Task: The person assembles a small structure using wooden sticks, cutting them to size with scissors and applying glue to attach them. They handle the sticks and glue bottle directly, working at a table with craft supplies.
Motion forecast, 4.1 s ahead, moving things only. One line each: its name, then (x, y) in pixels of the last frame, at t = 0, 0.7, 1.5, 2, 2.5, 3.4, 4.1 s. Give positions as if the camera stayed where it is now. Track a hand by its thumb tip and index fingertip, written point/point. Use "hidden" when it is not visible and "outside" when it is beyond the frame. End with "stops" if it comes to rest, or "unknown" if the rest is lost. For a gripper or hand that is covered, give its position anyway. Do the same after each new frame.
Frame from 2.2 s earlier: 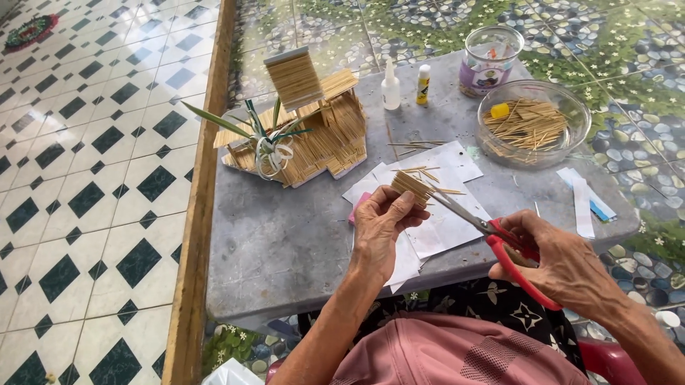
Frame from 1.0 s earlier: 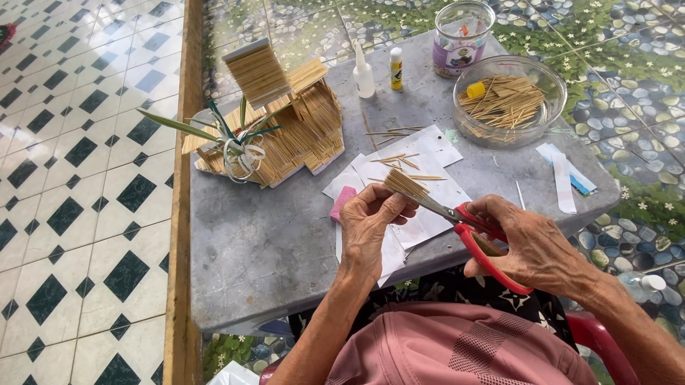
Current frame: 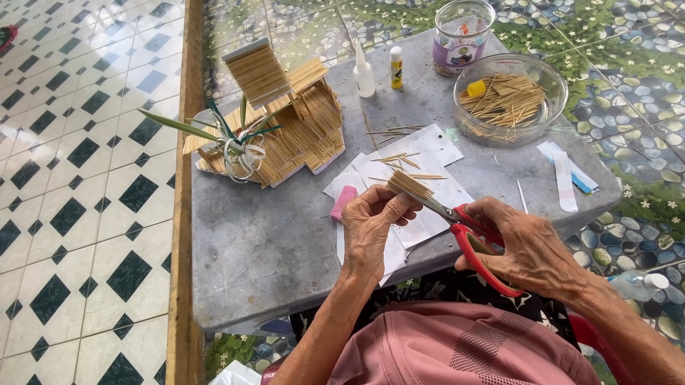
red-handled scissors: (458, 224) (460, 229) (488, 181) (490, 179) (493, 180) (504, 185) (504, 185)
flat panel of wooden sticks: (409, 187) (409, 189) hidden hidden (425, 160) (441, 225) (439, 229)
left hand: (408, 193)/(406, 198) (406, 197)/(403, 203) (428, 200)/(423, 186) (443, 180)/(432, 172) (413, 164)/(423, 142) (440, 234)/(436, 234) (447, 235)/(440, 240)
right hand: (458, 266)/(465, 220) (461, 245)/(479, 235) (494, 197)/(513, 187) (491, 193)/(512, 179) (493, 195)/(512, 184) (449, 210)/(454, 226) (453, 227)/(454, 232)

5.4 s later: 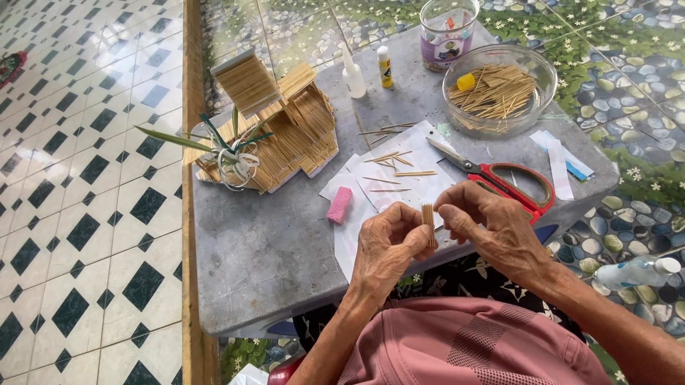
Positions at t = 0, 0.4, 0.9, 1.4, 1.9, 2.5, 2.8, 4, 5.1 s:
flat panel of wooden sticks: (428, 225) (433, 225) (404, 217) stops
narrow strip of wooden sticks: hidden hidden (429, 218) (398, 166) (329, 148) (324, 155) (322, 157) (371, 204) (300, 205)
left hand: (433, 231)/(433, 231) (425, 234)/(428, 230) (286, 214)/(245, 205) (242, 203)/(199, 191) (230, 204)/(194, 183) (228, 202)/(195, 180) (222, 200)/(191, 178) (377, 208)/(373, 208) (302, 209)/(300, 209)
right hand: (441, 212)/(439, 211) (437, 225)/(440, 223) (442, 218)/(442, 214) (406, 156)/(409, 160) (337, 135)/(340, 144) (328, 140)/(334, 150) (323, 146)/(330, 155) (374, 194)/(376, 204) (351, 86)/(356, 58)

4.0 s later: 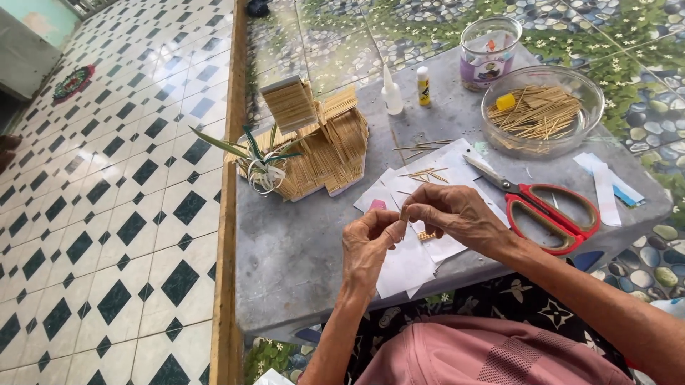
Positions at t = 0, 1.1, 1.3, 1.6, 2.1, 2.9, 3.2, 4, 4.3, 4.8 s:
narrow strip of wooden sticks: (404, 217) (333, 214) (337, 212) (339, 215) (338, 212) (355, 148) (362, 147) stops
left hand: (409, 222)/(405, 221) (335, 219)/(333, 219) (338, 217)/(336, 217) (337, 216)/(337, 217) (340, 214)/(337, 214) (356, 155)/(356, 154) (362, 150)/(359, 150) (360, 148)/(361, 148) stops
right hand: (407, 208)/(408, 218) (388, 105)/(393, 79) (392, 112)/(393, 112) (406, 112)/(409, 117) (382, 128)/(381, 131) (411, 290)/(414, 302) (420, 300)/(413, 302) (418, 286)/(415, 293) (419, 281)/(414, 289) (422, 275)/(417, 287)

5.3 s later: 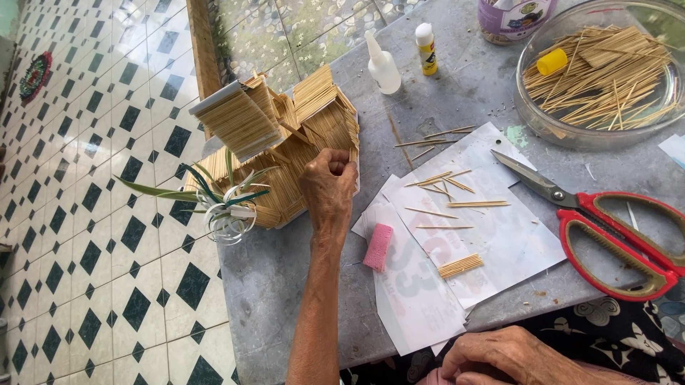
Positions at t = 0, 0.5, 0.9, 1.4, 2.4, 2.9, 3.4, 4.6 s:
narrow strip of wooden sticks: (353, 157) (353, 158) (346, 162) (341, 157) (333, 163) (333, 164) (334, 168) hidden
white squeeze glue bottle: (384, 72) (384, 72) (384, 72) (384, 72) (384, 72) (384, 72) (384, 72) (406, 166)
white pointed glue cap: (374, 45) (374, 45) (374, 45) (374, 45) (374, 45) (374, 45) (374, 48) (322, 157)
left hand: (350, 162)/(351, 159) (348, 163)/(349, 159) (344, 165)/(344, 164) (337, 164)/(337, 157) (328, 166)/(324, 156) (329, 169)/(327, 161) (325, 171)/(323, 169) (319, 159)/(318, 149)
right hand: (454, 378)/(448, 380) (452, 381)/(447, 377) (429, 170)/(423, 162) (400, 173)/(392, 169) (379, 179)/(338, 166) (380, 104)/(389, 65) (362, 91)/(374, 73) (393, 195)/(390, 166)

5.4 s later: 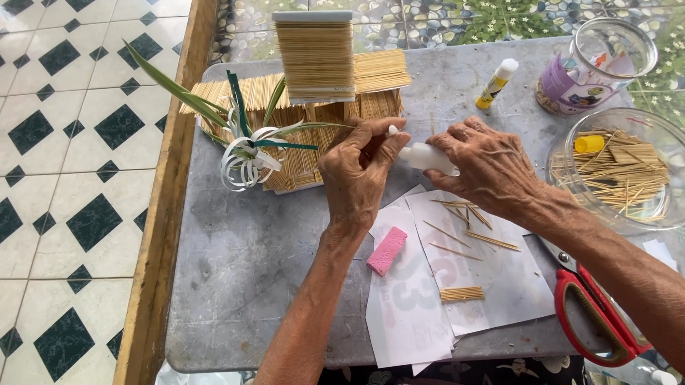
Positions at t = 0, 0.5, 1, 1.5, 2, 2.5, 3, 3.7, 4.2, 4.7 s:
white squeeze glue bottle: (429, 158) (428, 156) (429, 157) (428, 157) (427, 161) (424, 164) (424, 165) (420, 169) stops
right hand: (431, 173)/(434, 145) (430, 171)/(435, 143) (431, 171)/(435, 142) (431, 171)/(435, 142) (430, 176)/(432, 145) (430, 179)/(431, 152) (431, 181)/(431, 151) (429, 185)/(425, 156) (430, 188)/(423, 158) (430, 190)/(420, 161)

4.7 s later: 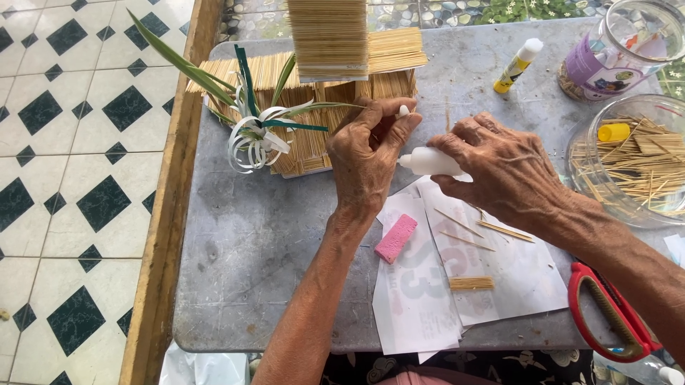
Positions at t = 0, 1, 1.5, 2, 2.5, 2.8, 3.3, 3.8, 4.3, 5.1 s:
white squeeze glue bottle: (431, 161) (435, 149) (438, 144) (440, 140) (436, 149) (435, 149) (434, 155) (433, 163) (433, 167) (538, 184)
white pointed glue cap: (404, 110) (404, 110) (404, 110) (403, 109) (403, 110) (403, 110) (404, 109) (405, 110) (404, 109) (450, 146)
left hand: (416, 115)/(411, 104) (416, 114)/(411, 101) (417, 114)/(410, 102) (418, 114)/(410, 104) (417, 114)/(410, 104) (417, 114)/(410, 103) (418, 112)/(410, 103) (417, 115)/(413, 104) (418, 114)/(412, 103) (454, 142)/(458, 135)
right hand: (442, 178)/(434, 147) (446, 163)/(439, 132) (446, 160)/(442, 129) (443, 157)/(445, 127) (440, 163)/(442, 132) (440, 166)/(441, 135) (442, 171)/(439, 141) (440, 178)/(434, 147) (440, 182)/(435, 151) (530, 212)/(536, 166)

